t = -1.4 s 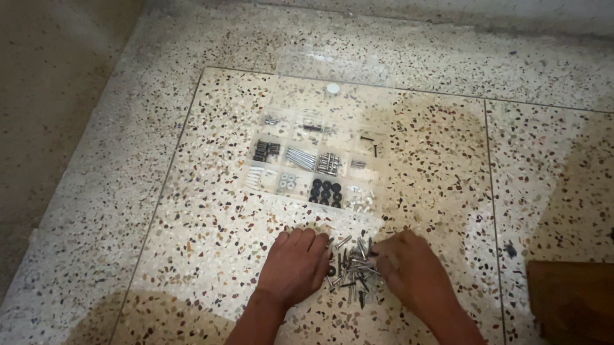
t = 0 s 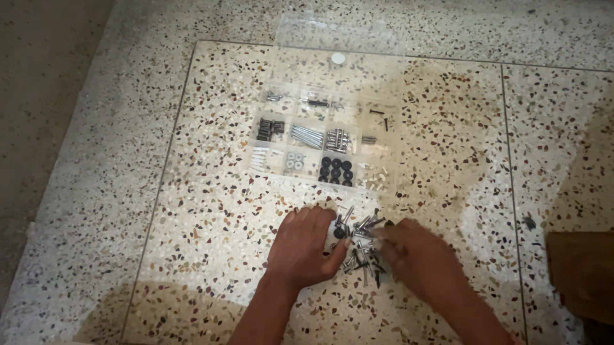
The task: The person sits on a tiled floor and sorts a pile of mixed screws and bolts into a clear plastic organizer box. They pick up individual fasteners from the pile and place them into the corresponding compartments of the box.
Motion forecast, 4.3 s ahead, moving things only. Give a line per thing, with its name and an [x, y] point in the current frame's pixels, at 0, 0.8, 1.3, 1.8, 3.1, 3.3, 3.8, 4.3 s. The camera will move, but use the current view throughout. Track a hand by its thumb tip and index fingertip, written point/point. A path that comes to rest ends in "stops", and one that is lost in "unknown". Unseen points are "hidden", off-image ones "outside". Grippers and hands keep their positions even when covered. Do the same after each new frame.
small black screw: hidden hidden hidden hidden hidden hidden [306, 205] [289, 147]
pile of mixed screws and bolts: [361, 248] [358, 248] [362, 246] [363, 249] [308, 219] stops
left hand: [345, 243]/[333, 217] [342, 242]/[338, 214] [344, 240]/[338, 211] [336, 230]/[333, 223] [269, 206]/[270, 199] [270, 207]/[258, 195] [276, 200]/[262, 193] [281, 203]/[266, 196]
right hand: [378, 249]/[374, 233] [366, 257]/[358, 235] [377, 245]/[370, 224] [375, 244]/[371, 229] [325, 227]/[329, 210] [326, 225]/[329, 214] [314, 202]/[310, 195] [299, 142]/[296, 138]

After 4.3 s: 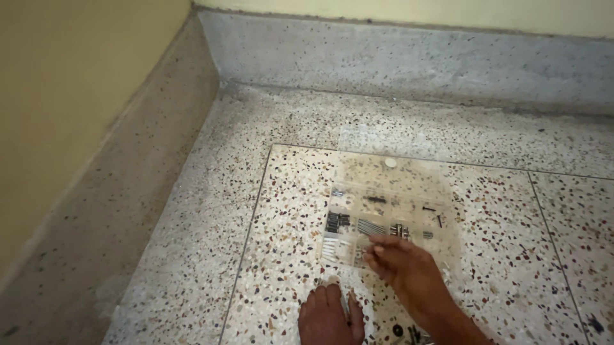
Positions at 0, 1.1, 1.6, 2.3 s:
small black screw: [370, 249] [340, 221] stops
right hand: [382, 247]/[374, 241] [348, 229]/[349, 226] [347, 226]/[350, 228] [346, 230]/[355, 227]

